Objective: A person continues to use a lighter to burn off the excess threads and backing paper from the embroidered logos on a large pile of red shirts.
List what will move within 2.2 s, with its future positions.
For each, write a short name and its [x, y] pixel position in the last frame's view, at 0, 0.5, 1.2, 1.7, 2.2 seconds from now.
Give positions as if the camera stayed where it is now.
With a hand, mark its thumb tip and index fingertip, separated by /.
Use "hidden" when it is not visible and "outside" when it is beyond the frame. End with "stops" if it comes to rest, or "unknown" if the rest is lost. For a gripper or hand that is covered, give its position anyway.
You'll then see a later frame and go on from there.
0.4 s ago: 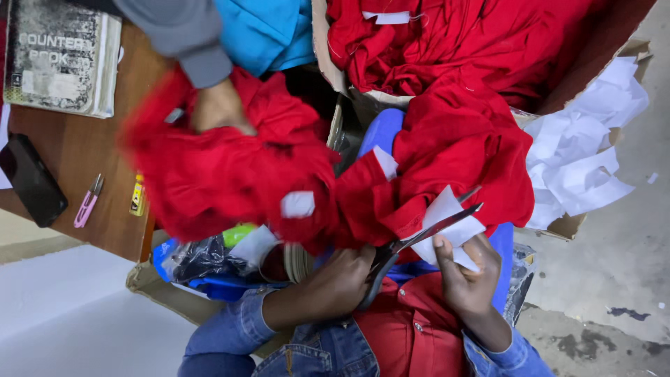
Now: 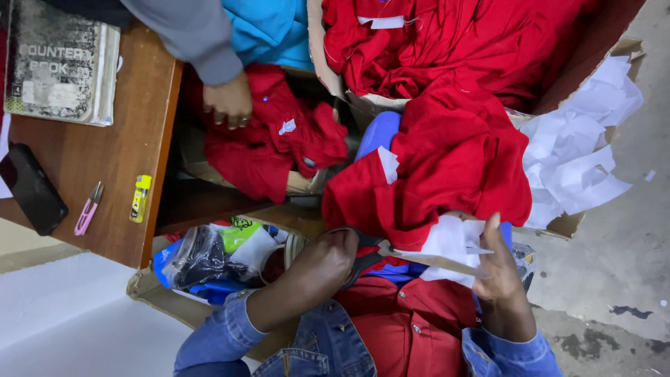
black-handled scissors: [389, 250] [395, 259] [407, 248] [395, 190] [383, 187]
red shirt: [440, 162] [442, 168] [444, 168] [464, 177] [446, 178]
white backing paper piece: [452, 247] [472, 247] [443, 258] [611, 211] hidden
left hand: [343, 255]/[346, 243] [357, 287]/[354, 271] [380, 281]/[366, 267] [383, 226]/[374, 219] [387, 223]/[377, 214]
right hand: [484, 221]/[451, 226] [475, 239]/[471, 242] [441, 256]/[447, 268] [573, 191]/[588, 190] [435, 197]/[446, 160]

